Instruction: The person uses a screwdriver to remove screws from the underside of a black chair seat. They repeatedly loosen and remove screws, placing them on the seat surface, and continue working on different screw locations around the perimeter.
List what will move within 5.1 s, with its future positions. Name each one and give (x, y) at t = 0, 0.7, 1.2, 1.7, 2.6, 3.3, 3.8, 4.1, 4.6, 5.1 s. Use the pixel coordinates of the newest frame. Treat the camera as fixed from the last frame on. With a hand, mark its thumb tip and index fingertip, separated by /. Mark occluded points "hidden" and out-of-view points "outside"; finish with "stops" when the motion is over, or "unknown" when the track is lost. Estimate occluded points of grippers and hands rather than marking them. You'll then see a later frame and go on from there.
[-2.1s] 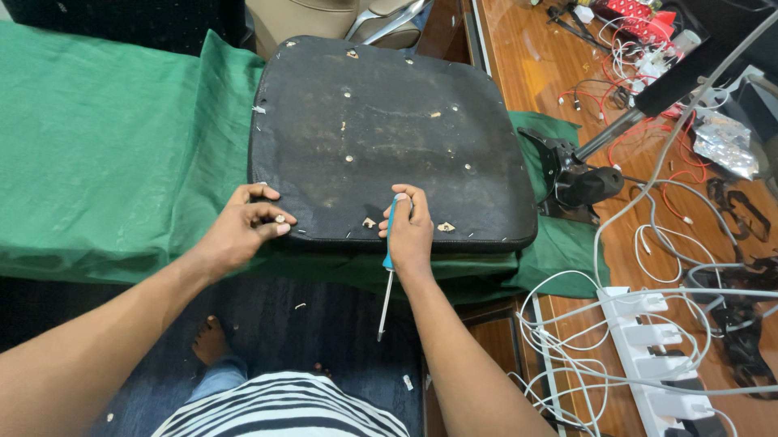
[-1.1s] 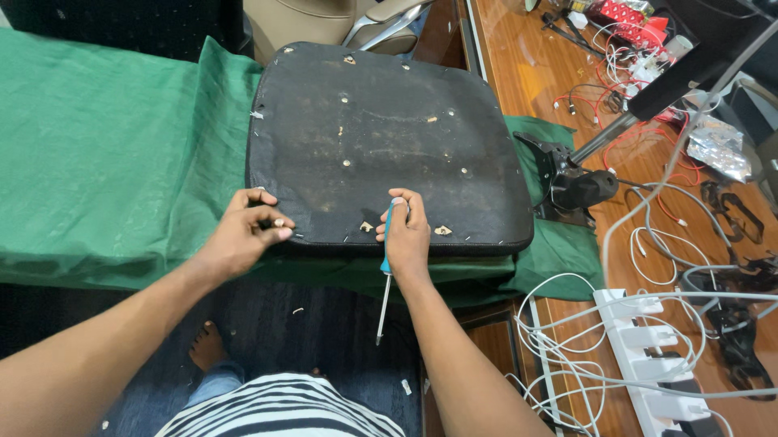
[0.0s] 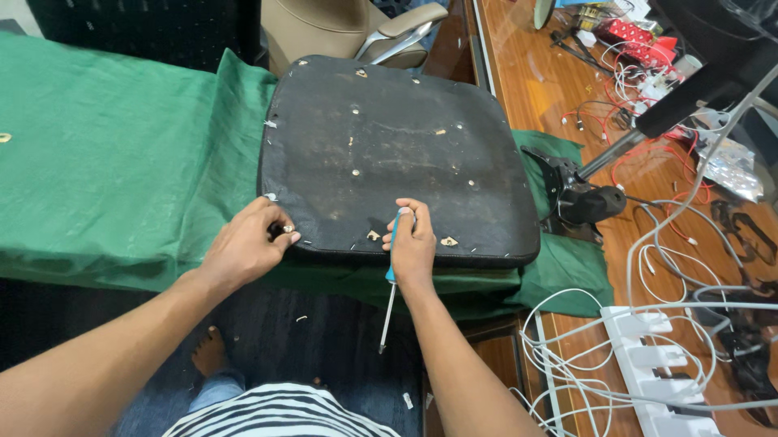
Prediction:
teal-handled screwdriver: (391, 272) (393, 269) (391, 267) (387, 217) (318, 170) (318, 170) (337, 168) (325, 170) (371, 233) (484, 144)
small metal screw: (288, 228) (272, 206) (343, 209) (390, 145) (506, 195) (504, 202) hidden hidden hidden hidden
left hand: (294, 236)/(285, 231) (286, 206)/(279, 207) (340, 216)/(342, 182) (391, 201)/(390, 214) (433, 177)/(427, 148) (469, 216)/(471, 202) (342, 185)/(334, 152) (320, 167)/(318, 155) (346, 215)/(345, 225) (390, 206)/(389, 199)
right hand: (405, 209)/(396, 203) (405, 206)/(397, 201) (343, 194)/(346, 203) (399, 151)/(398, 148) (501, 204)/(509, 194) (507, 213)/(507, 208) (481, 187)/(480, 176) (401, 186)/(412, 175) (384, 204)/(427, 180) (487, 133)/(547, 88)

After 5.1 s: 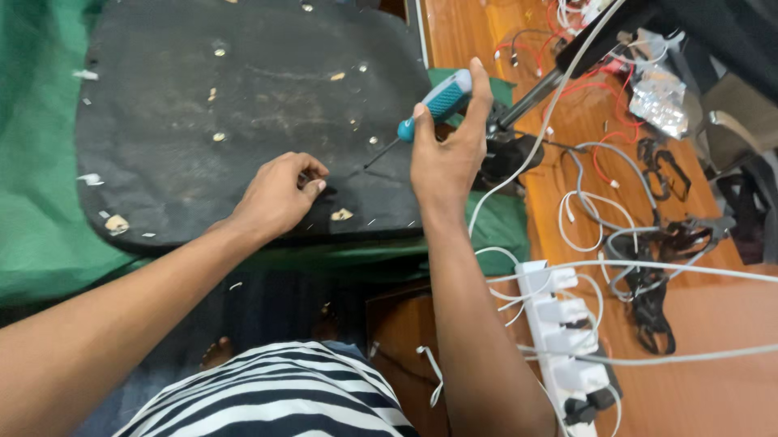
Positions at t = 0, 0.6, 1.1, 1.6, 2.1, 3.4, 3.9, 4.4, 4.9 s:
teal-handled screwdriver: (408, 129) (434, 104) (419, 101) (397, 91) (387, 101) (415, 88) (429, 114) (413, 106) (404, 92)
small metal screw: (373, 141) (373, 141) (395, 144) (387, 142) (393, 137) (427, 129) (406, 140) (399, 133) (394, 131)
left hand: (320, 185)/(320, 175) (370, 150)/(365, 144) (369, 151)/(361, 147) (367, 155)/(357, 149) (362, 168)/(358, 153) (409, 91)/(394, 59) (358, 169)/(341, 131) (345, 175)/(330, 132) (340, 170)/(326, 130)
right hand: (419, 109)/(481, 62) (416, 91)/(463, 35) (400, 49)/(426, 36) (379, 68)/(378, 42) (365, 68)/(367, 38) (408, 52)/(418, 17) (421, 70)/(441, 74) (423, 106)/(410, 93) (395, 62)/(417, 39)

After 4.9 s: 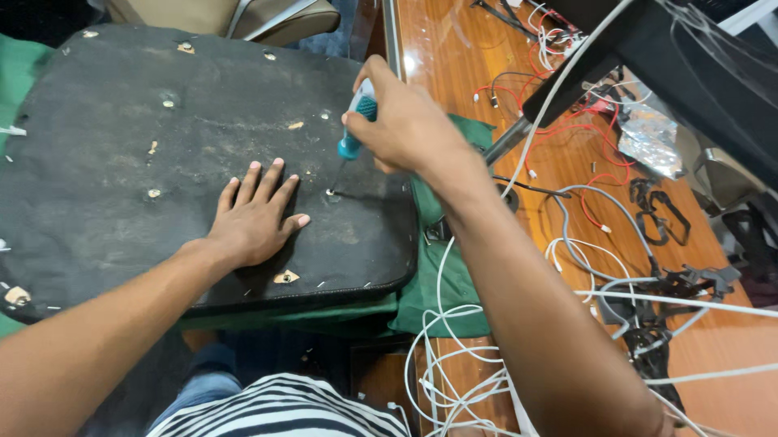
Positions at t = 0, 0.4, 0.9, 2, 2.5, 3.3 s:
teal-handled screwdriver: (349, 147) (355, 152) (354, 161) (355, 147) (358, 149) (361, 131)
small metal screw: (329, 193) (332, 191) (332, 193) (339, 187) stops
left hand: (307, 216)/(294, 174) (307, 218)/(294, 175) (324, 204)/(327, 173) (321, 208)/(317, 181) (315, 215)/(312, 183) unknown
right hand: (344, 114)/(369, 89) (356, 131)/(369, 115) (384, 158)/(351, 141) (361, 109)/(364, 72) (377, 113)/(385, 75) (357, 121)/(365, 72)

